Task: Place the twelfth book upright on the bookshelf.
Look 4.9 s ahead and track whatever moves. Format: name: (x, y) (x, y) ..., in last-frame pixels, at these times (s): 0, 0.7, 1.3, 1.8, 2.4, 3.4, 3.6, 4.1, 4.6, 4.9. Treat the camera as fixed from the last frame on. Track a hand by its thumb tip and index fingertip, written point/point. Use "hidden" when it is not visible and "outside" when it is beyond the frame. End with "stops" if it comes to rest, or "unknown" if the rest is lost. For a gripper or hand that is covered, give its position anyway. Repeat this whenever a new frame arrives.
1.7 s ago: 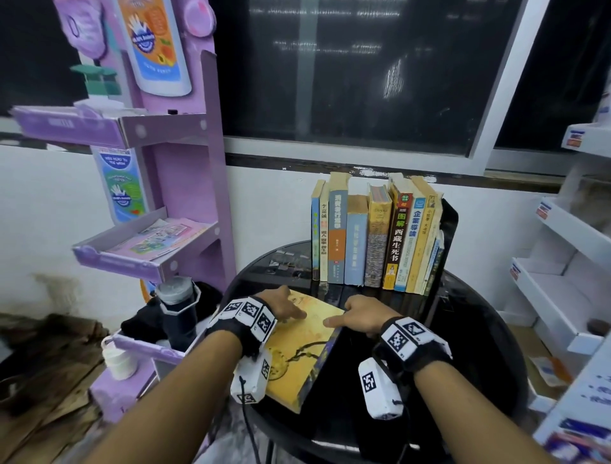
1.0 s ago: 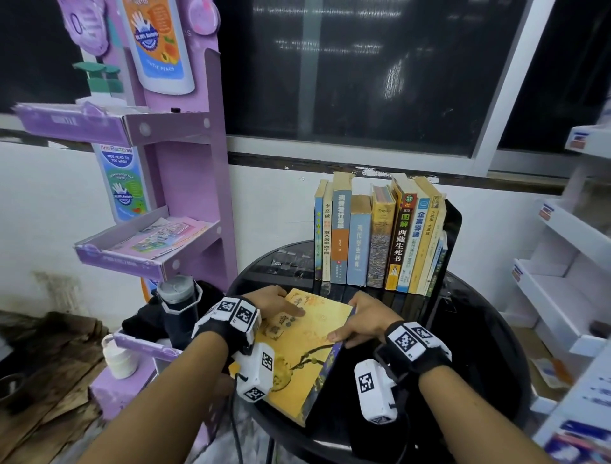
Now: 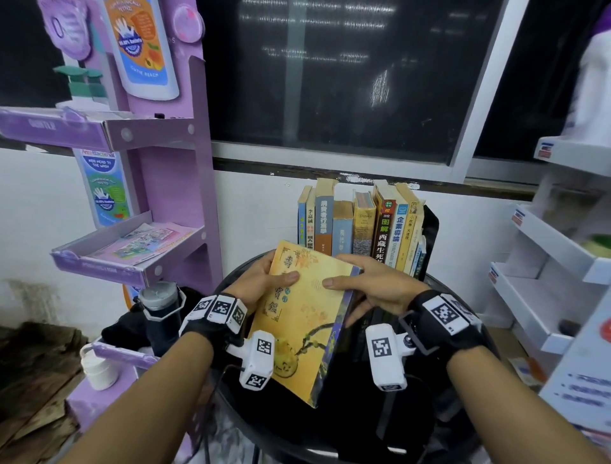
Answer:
yellow book with dark blue spine: (304, 320) (353, 305) (479, 266) (498, 212) (483, 198) (483, 173) (480, 184) (457, 200) (448, 201) (440, 215)
row of upright books: (361, 228) (361, 228) (371, 238) (371, 235) (366, 232) (360, 233) stops
left hand: (298, 279)/(300, 260) (348, 263)/(347, 246) (412, 237)/(407, 208) (430, 246)/(434, 200) (430, 251)/(422, 213) (423, 253)/(413, 213) (424, 252)/(414, 211) (423, 250)/(413, 210) (422, 251)/(416, 213) (421, 252)/(415, 215)
right hand: (324, 284)/(319, 269) (369, 277)/(363, 244) (496, 240)/(496, 209) (517, 193)/(523, 161) (509, 183)/(520, 159) (506, 158)/(517, 133) (499, 167)/(512, 145) (476, 187)/(488, 162) (464, 186)/(476, 159) (452, 200)/(458, 182)

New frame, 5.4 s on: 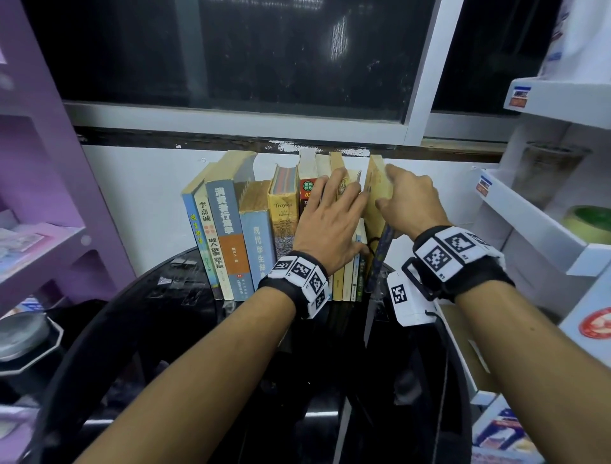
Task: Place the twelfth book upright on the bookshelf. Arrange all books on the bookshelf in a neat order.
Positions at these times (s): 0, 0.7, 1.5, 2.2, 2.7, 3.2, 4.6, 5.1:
yellow book with dark blue spine: (378, 228) (374, 237) (371, 243) (377, 234) (372, 238) (373, 237) (378, 238) (378, 238)
row of upright books: (279, 232) (279, 230) (279, 230) (285, 233) (283, 234) (283, 232) (291, 233) (290, 233)
left hand: (367, 252)/(357, 196) (367, 252)/(358, 197) (366, 251)/(362, 190) (286, 220)/(282, 172) (206, 244)/(169, 205) (224, 244)/(206, 201) (226, 241)/(218, 212) (225, 242)/(215, 211)
right hand: (381, 197)/(382, 181) (375, 205)/(372, 194) (371, 195)/(371, 183) (365, 236)/(383, 202) (352, 262)/(364, 233) (357, 260)/(369, 225) (364, 256)/(374, 229) (364, 256)/(368, 238)

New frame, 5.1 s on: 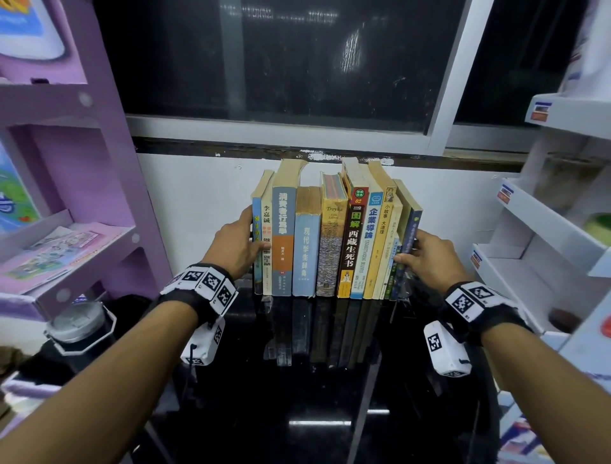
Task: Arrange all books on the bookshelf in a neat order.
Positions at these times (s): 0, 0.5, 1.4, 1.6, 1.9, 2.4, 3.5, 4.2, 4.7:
left hand: (268, 240)/(260, 212) (263, 224)/(256, 194) (269, 203)/(267, 170) (273, 209)/(268, 171) (271, 208)/(267, 171) (272, 209)/(269, 171) (295, 218)/(286, 177) (363, 219)/(359, 170) (355, 220)/(356, 171)
right hand: (394, 256)/(396, 240) (406, 227)/(432, 192) (268, 295)/(247, 261) (268, 293)/(249, 259) (269, 289)/(247, 259) (271, 288)/(248, 260) (303, 299)/(280, 266) (338, 297)/(316, 262) (336, 294)/(317, 260)

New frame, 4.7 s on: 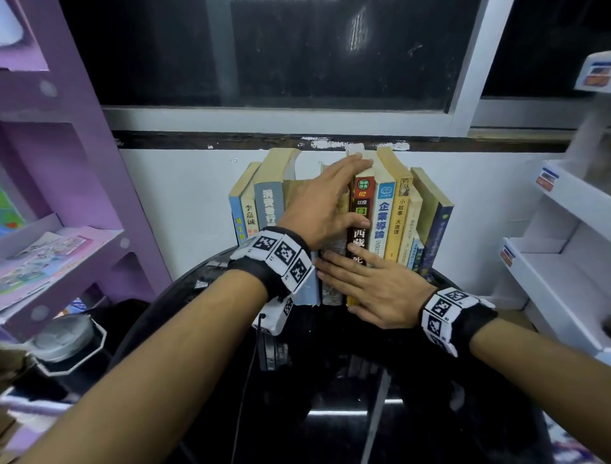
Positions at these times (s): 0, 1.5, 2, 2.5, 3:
left hand: (366, 220)/(367, 160) (403, 212)/(402, 159) (400, 211)/(402, 159) (399, 212)/(403, 159) (400, 197)/(398, 164)
right hand: (346, 306)/(323, 267) (382, 308)/(353, 269) (381, 304)/(351, 267) (382, 308)/(353, 270) (387, 315)/(357, 275)

